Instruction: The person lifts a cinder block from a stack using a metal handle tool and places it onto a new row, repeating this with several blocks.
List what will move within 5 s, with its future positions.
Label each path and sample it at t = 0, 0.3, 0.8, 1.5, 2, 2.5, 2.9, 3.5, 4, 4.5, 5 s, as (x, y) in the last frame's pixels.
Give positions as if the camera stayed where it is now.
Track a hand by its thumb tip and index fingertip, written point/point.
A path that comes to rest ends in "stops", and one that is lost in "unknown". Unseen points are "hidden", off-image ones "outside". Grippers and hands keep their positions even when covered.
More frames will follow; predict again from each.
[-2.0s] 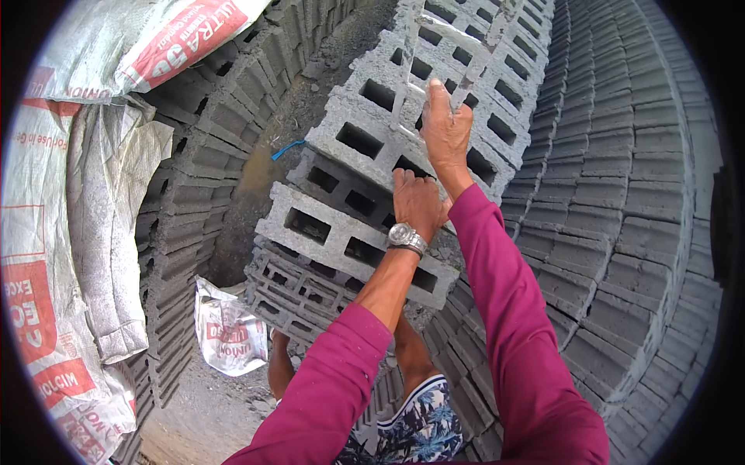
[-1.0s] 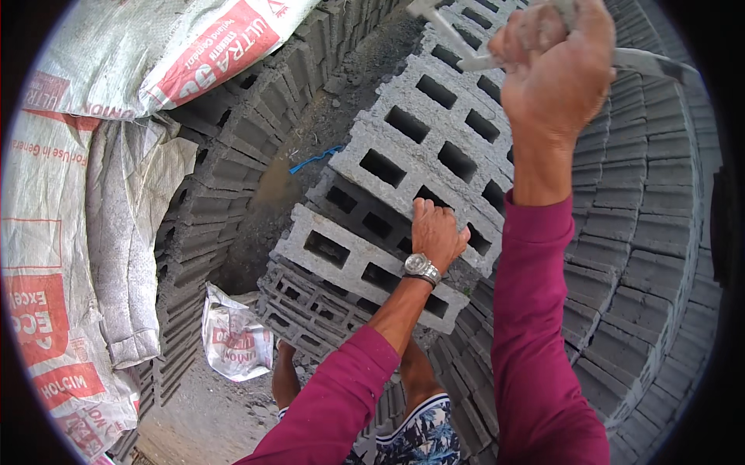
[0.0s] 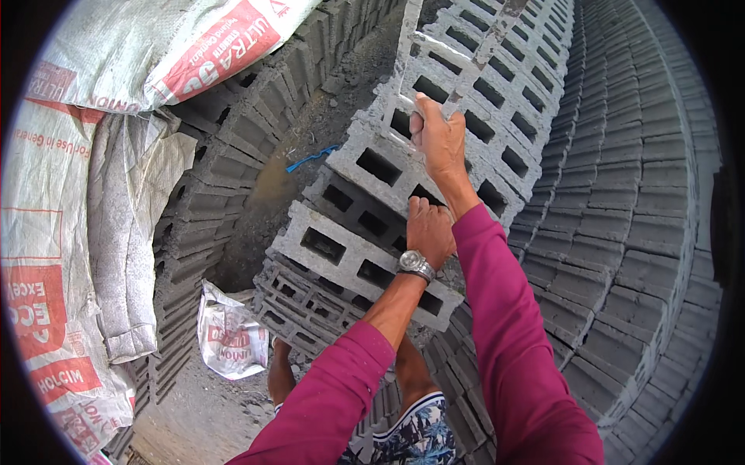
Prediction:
ladder-shaped metal frame tool: (448, 49) (625, 104) (593, 150) (588, 192) (545, 164) (548, 173) (627, 230) (599, 192) (559, 175) (620, 157) (536, 123)
left hand: (454, 225)/(441, 223) (453, 226)/(431, 220) (451, 226)/(429, 220) (448, 226)/(424, 219) (449, 227)/(426, 222) (457, 227)/(434, 218) (444, 223)/(421, 218) (447, 224)/(423, 219) (442, 225)/(420, 220) (452, 227)/(430, 220) (448, 230)/(428, 222)
right hand: (421, 94)/(418, 122) (688, 118)/(650, 176) (549, 159)/(537, 193) (556, 194)/(535, 218) (495, 187)/(491, 190) (518, 205)/(510, 217) (648, 229)/(609, 254) (556, 201)/(539, 220) (515, 195)/(502, 212) (710, 205)/(673, 230) (505, 160)/(493, 188)

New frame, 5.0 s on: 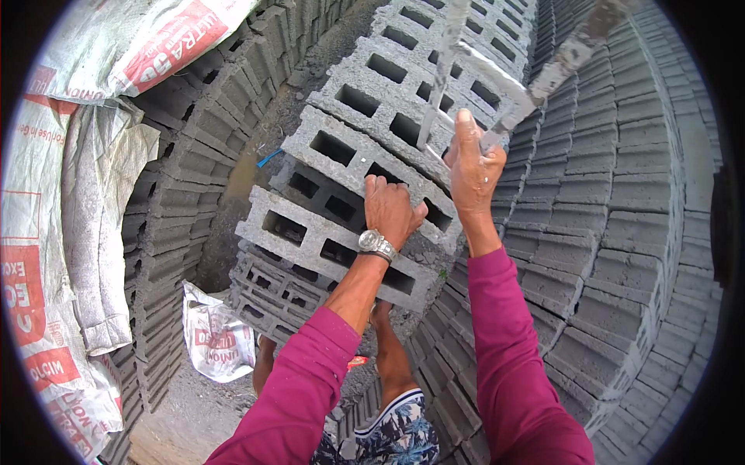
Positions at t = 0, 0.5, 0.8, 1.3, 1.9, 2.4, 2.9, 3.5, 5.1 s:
ladder-shaped metal frame tool: (491, 76) (569, 274) (557, 282) (539, 272) (598, 71) (458, 26) (410, 4) (608, 181) (523, 280)
gray three-hole cinder block: (380, 178) (368, 210) (379, 184) stops
left hand: (421, 203)/(400, 197) (395, 241)/(373, 236) (410, 202)/(386, 202) (436, 192)/(421, 182) (438, 161)/(414, 155) (442, 163)/(420, 157) (443, 170)/(422, 161) (435, 160)/(412, 150) (392, 300)/(365, 314)
right hand: (463, 117)/(454, 147) (533, 285)/(517, 307) (523, 295)/(510, 316) (517, 292)/(501, 310) (628, 71)/(609, 98) (431, 62)/(426, 82) (401, 42)/(394, 69) (579, 186)/(563, 206) (494, 268)/(487, 266)

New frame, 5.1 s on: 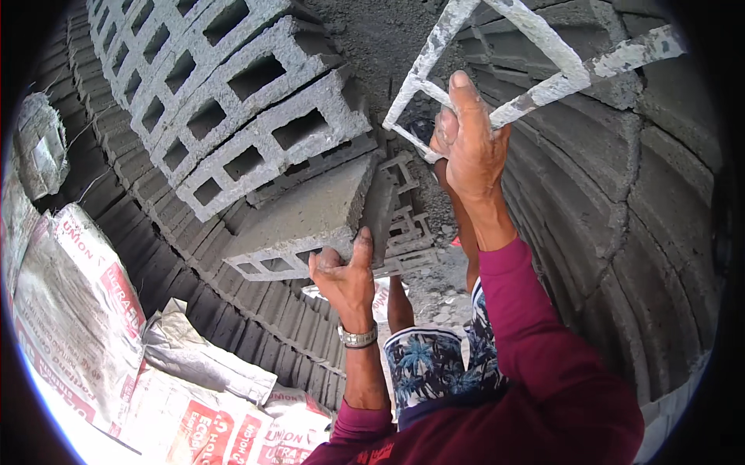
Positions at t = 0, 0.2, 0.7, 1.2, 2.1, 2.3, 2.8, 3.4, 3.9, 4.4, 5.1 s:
ladder-shaped metal frame tool: (512, 64) (447, 74) (449, 93) (468, 95) (411, 114) (481, 71) (499, 48) (489, 34) (462, 6) outside (394, 12)
gray three-hole cinder block: (250, 159) (250, 159) (250, 159) (250, 159) (250, 159) (250, 159) (250, 159) (253, 163) (269, 177) (248, 176) (260, 181)
left hand: (366, 232)/(349, 268) (368, 239)/(355, 267) (371, 251)/(357, 274) (367, 263)/(359, 284) (374, 267)/(361, 278) (379, 260)/(364, 270) (386, 207)/(357, 206) (362, 105)/(329, 134) (367, 144)/(340, 172) (318, 171)/(293, 196) (336, 191)/(313, 208)
right hand: (442, 92)/(434, 95) (424, 113)/(422, 139) (423, 137)/(424, 155) (437, 139)/(432, 163) (416, 149)/(419, 170) (451, 123)/(444, 144) (469, 98)/(469, 131) (462, 85)/(462, 121) (431, 59)/(423, 84) (391, 11)/(385, 38) (384, 49)/(385, 83)

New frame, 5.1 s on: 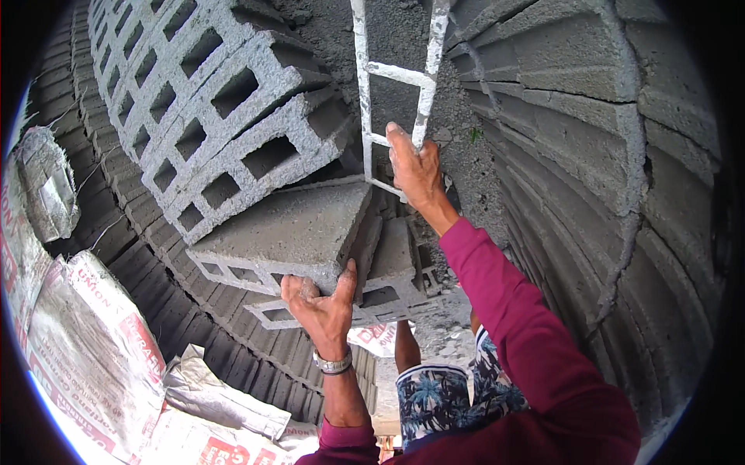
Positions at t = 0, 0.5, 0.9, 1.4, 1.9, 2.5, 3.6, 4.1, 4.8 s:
ladder-shaped metal frame tool: (399, 76) (461, 39) (436, 7) outside (331, 36) (312, 25) (181, 95) stops
gray three-hole cinder block: (361, 293) (361, 293) (361, 293) (361, 293) (361, 293) (361, 293) (361, 293) (339, 281) (381, 443)
gray three-hole cinder block: (274, 250) (258, 230) stops
gray three-hole cinder block: (227, 186) (227, 186) (222, 189) (224, 194) (226, 200) (224, 207) (217, 199) stops
left hand: (348, 265)/(326, 279) (352, 201)/(325, 209) (324, 125)/(303, 161) (310, 149)/(290, 190) (297, 164)/(277, 205) (299, 172)/(272, 218) (270, 319)/(256, 314) (288, 303)/(284, 303) (335, 444)/(335, 447)
right hand: (391, 121)/(392, 154) (432, 98)/(427, 132) (408, 72)/(403, 110) (399, 46)/(400, 51) (354, 75)/(361, 102) (332, 62)/(337, 91) (346, 316)/(366, 301) (357, 284)/(385, 279) (396, 454)/(419, 446)

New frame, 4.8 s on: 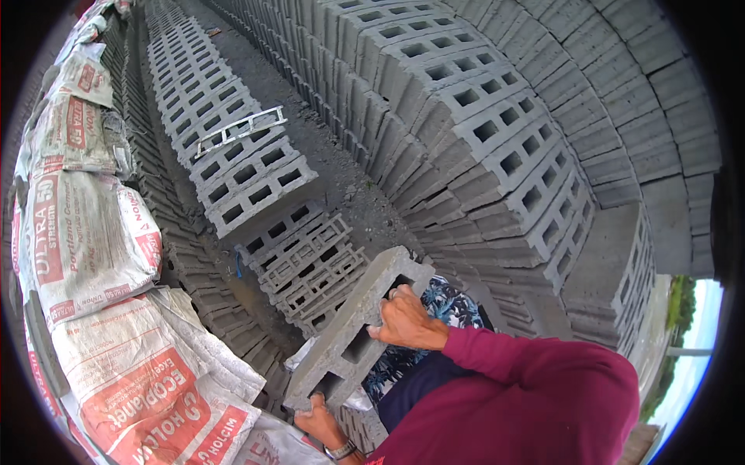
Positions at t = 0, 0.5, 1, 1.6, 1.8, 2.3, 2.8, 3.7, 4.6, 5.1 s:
gray three-hole cinder block: (357, 335) (562, 265) (605, 238) (609, 232) stops
gray three-hole cinder block: (261, 195) (261, 195) (261, 195) (261, 195) (261, 195) (261, 195) (258, 203) (348, 274) (556, 181) (576, 197)
left hand: (317, 396)/(318, 409) (494, 357)/(470, 387) (585, 305)/(574, 316) (546, 312)/(532, 299) (412, 309)/(398, 302) (288, 291)/(291, 296) (281, 195)/(266, 206) (330, 278)/(309, 286) (583, 226)/(587, 201) (590, 217)/(592, 203)
right hand: (374, 330)/(393, 315) (580, 264)/(590, 256) (616, 228)/(627, 225) (632, 216)/(637, 204) (632, 205)/(633, 194) (445, 246)/(446, 232) (424, 200)/(424, 200) (413, 294)/(430, 308) (491, 289)/(481, 288) (507, 280)/(497, 277)

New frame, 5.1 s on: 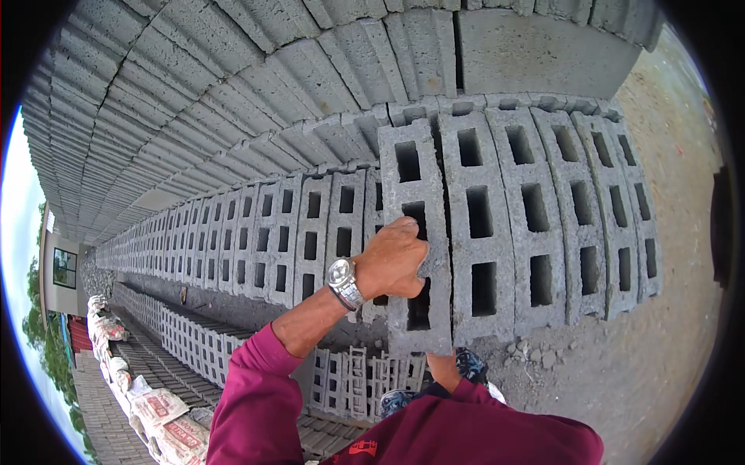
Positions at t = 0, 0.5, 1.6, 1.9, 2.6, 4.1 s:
gray three-hole cinder block: (416, 232) (440, 221) (455, 188) stops
gray three-hole cinder block: (282, 385) (282, 385) (284, 388) (295, 382) (328, 415) (379, 414)
left hand: (414, 280)/(406, 261) (416, 273)/(413, 246) (294, 379)/(295, 387) (298, 367)/(303, 376) (330, 420)/(328, 418) (393, 433)/(395, 425)
right hand: (442, 340)/(432, 346) (438, 326)/(433, 332) (328, 358)/(339, 357) (335, 340)/(344, 342) (356, 379)/(397, 398) (343, 382)/(365, 385)

